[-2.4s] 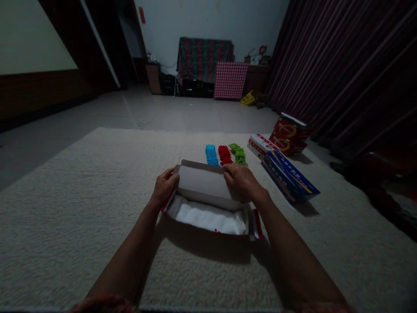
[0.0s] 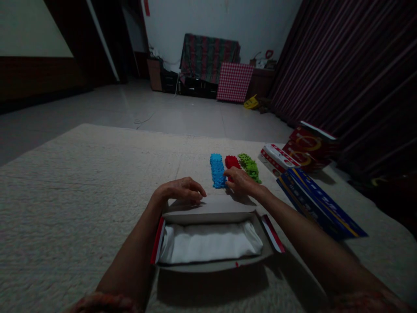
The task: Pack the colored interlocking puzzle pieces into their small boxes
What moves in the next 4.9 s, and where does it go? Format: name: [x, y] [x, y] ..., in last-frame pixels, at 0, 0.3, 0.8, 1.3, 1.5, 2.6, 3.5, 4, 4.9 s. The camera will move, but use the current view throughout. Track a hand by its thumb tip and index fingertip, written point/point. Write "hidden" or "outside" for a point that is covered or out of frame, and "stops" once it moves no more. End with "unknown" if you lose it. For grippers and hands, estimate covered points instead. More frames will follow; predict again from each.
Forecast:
red cardboard box with white lining: [212, 237] [213, 238] [213, 236] [214, 236] [215, 236] [215, 235] [234, 234] stops
stack of blue puzzle pieces: [219, 182] [219, 182] [219, 182] [219, 182] [219, 182] [219, 182] [205, 230] [202, 232] [205, 235]
left hand: [202, 201]/[206, 199] [204, 202]/[209, 201] [205, 200]/[208, 198] [205, 200]/[208, 197] [205, 201]/[209, 197] [203, 200]/[208, 196] [208, 230]/[209, 203] [207, 225]/[206, 207] [208, 237]/[208, 233]
right hand: [228, 182]/[223, 177] [222, 169]/[218, 168] [220, 158]/[215, 153] [216, 163]/[215, 159] [219, 180]/[213, 168] [224, 185]/[219, 179] [203, 235]/[201, 213] [202, 246]/[201, 211] [209, 250]/[201, 232]

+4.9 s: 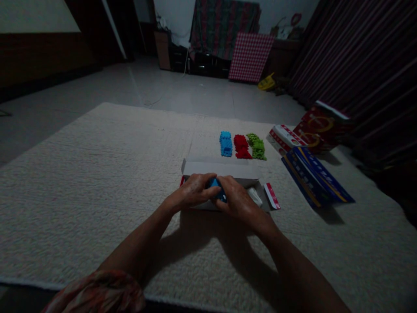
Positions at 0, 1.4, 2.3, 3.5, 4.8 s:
red cardboard box with white lining: [238, 183] [224, 185] [225, 185] [223, 192] [223, 192]
stack of blue puzzle pieces: [216, 186] [198, 199] [197, 199] [199, 200] [200, 200]
left hand: [219, 188]/[218, 188] [197, 167]/[200, 163] [191, 166]/[195, 164] [184, 155]/[189, 153] [194, 152]/[200, 151]
right hand: [218, 199]/[213, 186] [207, 207]/[199, 195] [204, 203]/[202, 201] [211, 208]/[211, 198] [231, 148]/[228, 145]

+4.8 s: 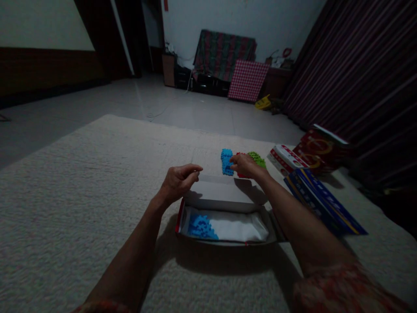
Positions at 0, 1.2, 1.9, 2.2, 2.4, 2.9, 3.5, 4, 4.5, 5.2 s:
stack of blue puzzle pieces: [228, 169] [226, 167] [227, 162] [228, 178] [225, 189] [225, 206] [225, 192] [223, 189] [225, 197] [224, 198]
left hand: [197, 173]/[203, 171] [196, 174]/[202, 172] [198, 173]/[203, 171] [225, 179]/[220, 159] [231, 187]/[228, 168] [225, 193]/[227, 187] [227, 187]/[217, 171] [228, 192]/[227, 175] unknown
right hand: [233, 167]/[230, 164] [229, 166]/[227, 159] [233, 165]/[231, 163] [226, 180]/[226, 177] [221, 188]/[219, 180] [221, 196]/[216, 186] [221, 205]/[226, 171] [224, 199]/[220, 174] [226, 208]/[221, 185] [229, 211]/[220, 189]

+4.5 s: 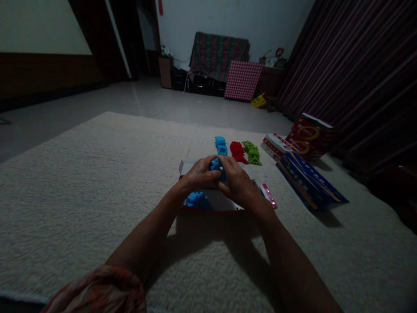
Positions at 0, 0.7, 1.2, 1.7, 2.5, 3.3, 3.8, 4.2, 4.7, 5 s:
red cardboard box with white lining: [220, 198] [220, 198] [219, 189] [219, 189] [220, 188] [221, 194] stops
stack of blue puzzle pieces: [217, 168] [217, 170] [222, 195] [217, 198] stops
right hand: [219, 180]/[214, 159] [222, 184]/[214, 164] [223, 205]/[216, 194] [221, 206]/[208, 190] [223, 205]/[210, 193] [228, 152]/[223, 142] [224, 152]/[220, 142] [224, 152]/[221, 143] stops

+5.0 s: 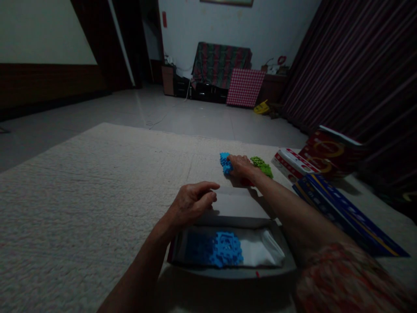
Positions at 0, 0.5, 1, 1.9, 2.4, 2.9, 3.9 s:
stack of blue puzzle pieces: [227, 168] [228, 161] [218, 184] [217, 186] [230, 195] [255, 246] [251, 245]
left hand: [215, 195]/[220, 190] [215, 194]/[219, 188] [219, 189]/[217, 173] [217, 181]/[216, 175] [231, 191]/[233, 189] [227, 204]/[228, 192] [225, 207]/[228, 199]
right hand: [232, 171]/[228, 163] [235, 165]/[232, 165] [219, 190]/[220, 186] [215, 197]/[211, 177] [226, 204]/[226, 188] [261, 269]/[247, 236] [258, 262]/[248, 239]

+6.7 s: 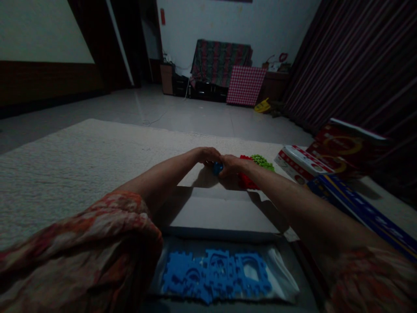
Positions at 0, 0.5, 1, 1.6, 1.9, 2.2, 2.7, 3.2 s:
stack of blue puzzle pieces: [218, 168] [230, 159] [246, 269] outside [252, 292] [256, 281] [249, 271] [241, 262]
left hand: [220, 165]/[224, 163] [234, 153]/[230, 158] [251, 244]/[241, 235] [249, 270]/[238, 259] [246, 255]/[236, 253] [247, 251]/[237, 239] [233, 251]/[234, 229] [210, 236]/[212, 214]
right hand: [221, 176]/[217, 168] [233, 171]/[231, 163] [245, 289]/[236, 248] outside/[236, 276] [252, 292]/[237, 246] [255, 290]/[243, 240] [252, 288]/[243, 230] [283, 293]/[257, 249]

